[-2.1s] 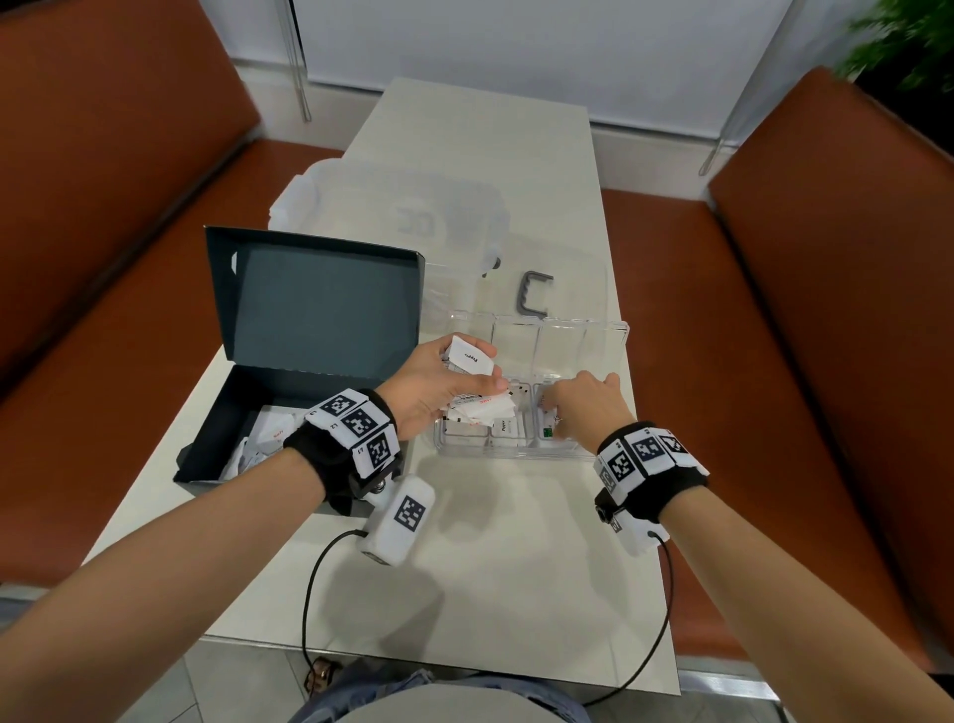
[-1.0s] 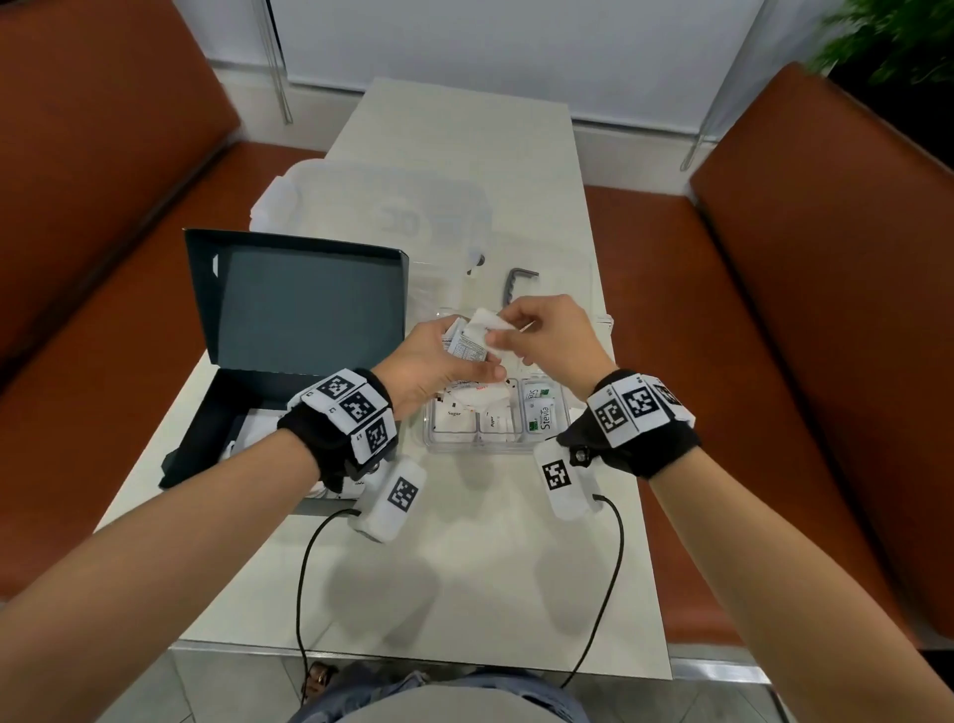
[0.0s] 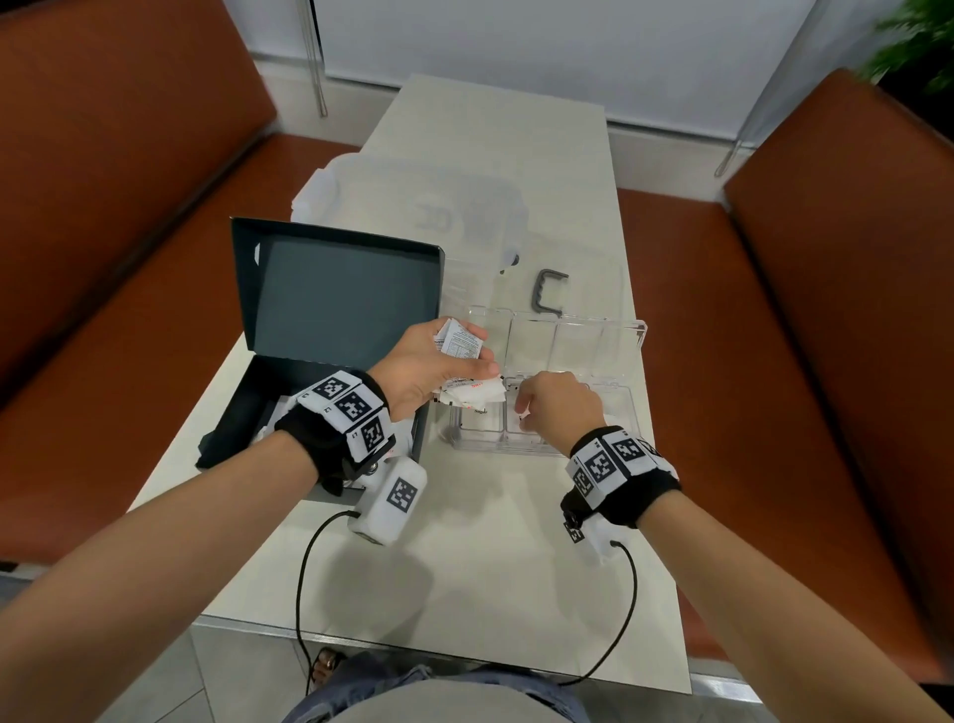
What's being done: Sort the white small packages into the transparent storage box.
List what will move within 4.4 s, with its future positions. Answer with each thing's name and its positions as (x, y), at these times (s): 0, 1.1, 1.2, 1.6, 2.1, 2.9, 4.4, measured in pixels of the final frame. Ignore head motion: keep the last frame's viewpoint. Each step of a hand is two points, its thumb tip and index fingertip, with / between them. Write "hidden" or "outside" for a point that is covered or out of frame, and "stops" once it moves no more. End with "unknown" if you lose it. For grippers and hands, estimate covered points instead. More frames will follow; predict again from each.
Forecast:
bunch of white packets: (470, 380) (485, 350) (486, 349) (504, 349) (495, 373) (497, 381) (496, 382)
white and green Stevia packet: (461, 340) (524, 326) (536, 328) (549, 338) (577, 382) (562, 404) (571, 416)
left hand: (496, 373)/(488, 338) (522, 376)/(514, 343) (522, 370)/(516, 338) (541, 364)/(535, 342) (522, 365)/(516, 344) stops
right hand: (526, 420)/(516, 413) (539, 332)/(546, 325) (553, 335)/(550, 326) (568, 313)/(560, 333) (576, 375)/(565, 379) (573, 388)/(563, 390) (582, 387)/(574, 388)

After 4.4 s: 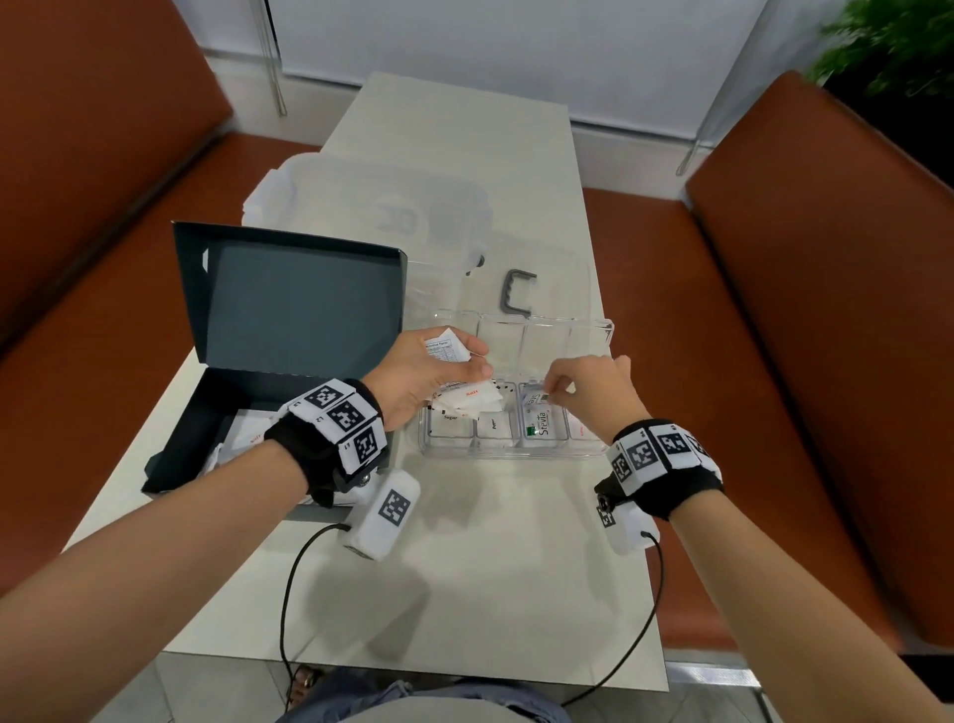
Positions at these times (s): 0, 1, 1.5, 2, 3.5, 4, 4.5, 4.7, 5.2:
bunch of white packets: (464, 388) (476, 363) (487, 353) (504, 371) (502, 379) (483, 372) (476, 370) (478, 371) (460, 376)
white packet with red print: hidden (509, 376) (525, 362) (605, 374) hidden (587, 427) stops
white and green Stevia packet: hidden hidden hidden hidden (541, 368) (551, 334) (523, 381) (541, 369) (541, 417)
left hand: (492, 374)/(486, 352) (500, 349)/(497, 338) (514, 359)/(515, 327) (525, 375)/(525, 346) (532, 349)/(533, 350) (504, 373)/(507, 348) (510, 373)/(506, 348) (508, 375)/(505, 349) (485, 379)/(480, 355)
right hand: (552, 388)/(544, 390) (499, 375)/(508, 364) (522, 354)/(530, 348) (606, 370)/(600, 367) (513, 372)/(527, 352) (560, 346)/(568, 342) (534, 347)/(539, 324) (549, 357)/(546, 334) (544, 401)/(538, 399)

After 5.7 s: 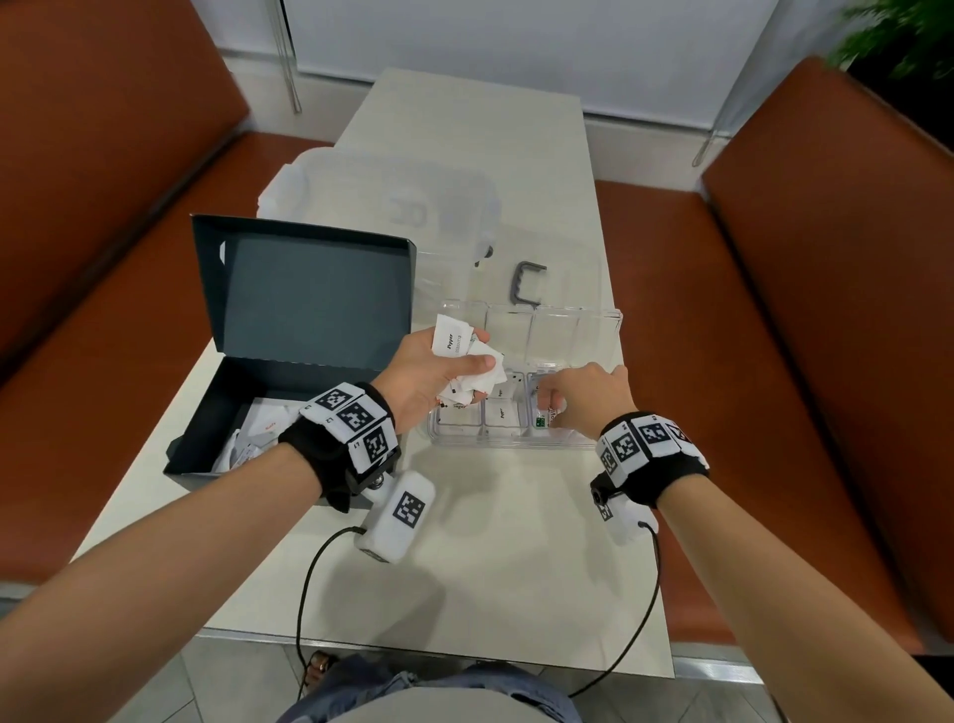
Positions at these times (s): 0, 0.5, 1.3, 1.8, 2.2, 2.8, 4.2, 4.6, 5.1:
bunch of white packets: (468, 362) (475, 358) (472, 363) (470, 365) (453, 352) (462, 358) (448, 355) (439, 357) (449, 358)
white packet with red print: hidden hidden (518, 357) (519, 362) (562, 365) (589, 408) hidden hidden hidden
white packet with black print: hidden hidden hidden hidden (491, 346) (502, 352) (508, 386) (498, 406) (496, 407)
left hand: (493, 366)/(488, 343) (500, 359)/(496, 340) (502, 370)/(499, 342) (500, 372)/(497, 343) (477, 360)/(472, 331) (488, 366)/(481, 337) (474, 359)/(465, 330) (465, 363)/(457, 334) (474, 361)/(466, 334)
right hand: (556, 414)/(545, 406) (556, 404)/(549, 404) (539, 346)/(537, 343) (542, 350)/(540, 340) (583, 351)/(571, 347) (606, 385)/(584, 393) (516, 389)/(509, 389) (504, 402)/(499, 391) (514, 407)/(501, 418)

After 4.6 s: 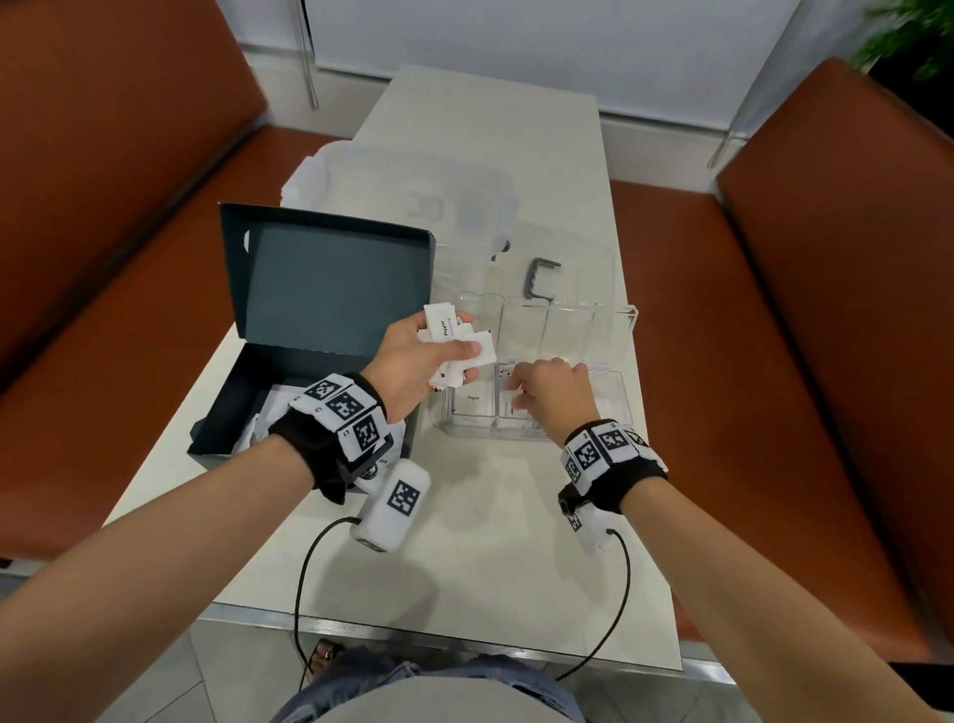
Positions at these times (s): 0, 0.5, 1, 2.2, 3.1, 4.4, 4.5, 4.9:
bunch of white packets: (456, 347) (467, 348) (486, 349) (515, 353) (498, 359) (458, 359) stops
white packet with black print: hidden hidden (511, 353) (549, 353) (534, 360) (511, 401) stops
white packet with red print: hidden hidden hidden (519, 323) (509, 335) (465, 330) (469, 330) (472, 334)
left hand: (481, 354)/(474, 325) (490, 352)/(483, 325) (519, 345)/(509, 327) (543, 346)/(540, 331) (528, 354)/(530, 340) (488, 349)/(484, 339) (491, 349)/(487, 340) (494, 354)/(488, 344)
right hand: (518, 394)/(512, 384) (527, 400)/(514, 410) (522, 335)/(521, 336) (554, 333)/(548, 326) (532, 335)/(536, 340) (517, 407)/(512, 398) (516, 408)/(509, 401) (518, 373)/(508, 379)

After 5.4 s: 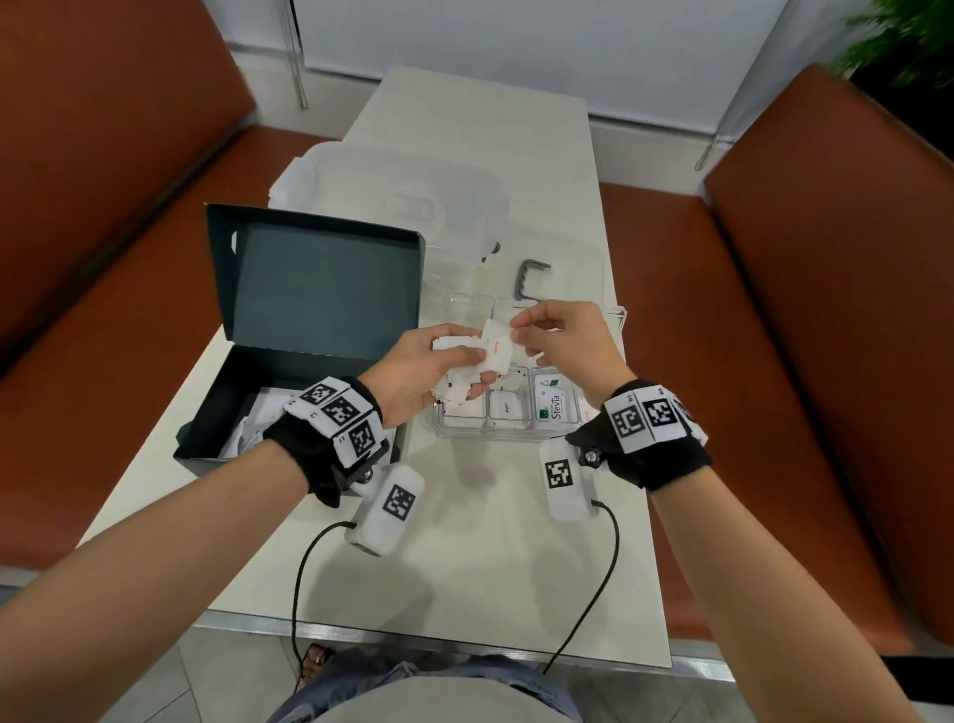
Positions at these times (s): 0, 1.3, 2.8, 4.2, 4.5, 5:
bunch of white packets: (461, 367) (491, 378) (453, 362) (470, 376) stops
white packet with red print: (496, 346) (589, 393) hidden hidden hidden hidden
small white packet: hidden hidden (515, 370) (510, 405) stops
left hand: (486, 358)/(487, 344) (516, 348)/(521, 354) (469, 353)/(476, 340) (486, 364)/(503, 347) (491, 373)/(498, 343) (507, 355)/(502, 338)
right hand: (517, 331)/(514, 326) (593, 364)/(577, 363) (519, 375)/(507, 379) (523, 345)/(520, 340) (543, 339)/(536, 336) (527, 348)/(523, 343)

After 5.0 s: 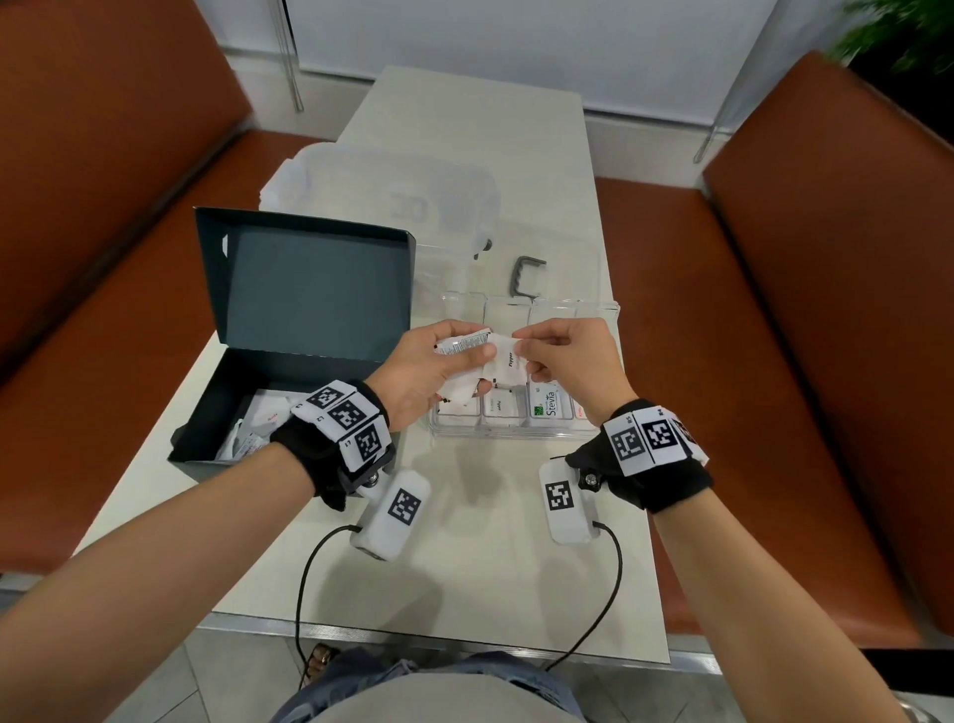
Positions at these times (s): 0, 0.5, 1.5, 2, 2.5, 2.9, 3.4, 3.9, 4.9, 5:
bunch of white packets: (462, 373) (465, 370) (445, 365) (457, 370) (493, 377) (514, 378) (525, 386) (481, 386) (470, 383) (472, 384)
white packet with black print: (507, 359) (502, 362) (499, 396) (503, 403) (503, 403) (503, 403) hidden hidden hidden hidden
white and green Stevia packet: (464, 341) (465, 344) (445, 336) (468, 352) (504, 363) (536, 358) (555, 348) (541, 399) stops
left hand: (497, 352)/(493, 335) (497, 364)/(492, 340) (477, 353)/(467, 331) (470, 329)/(481, 339) (516, 341)/(517, 344) (543, 332)/(537, 340) (559, 355)/(554, 358) (516, 362)/(513, 358) (497, 345)/(499, 350) (492, 338)/(500, 350)
right hand: (518, 345)/(514, 339) (508, 343)/(511, 332) (507, 390)/(500, 393) (521, 328)/(515, 329) (545, 322)/(555, 317) (534, 373)/(538, 339) (575, 342)/(574, 344) (564, 384)/(560, 376) (556, 399)/(549, 392) (558, 399)/(550, 392)

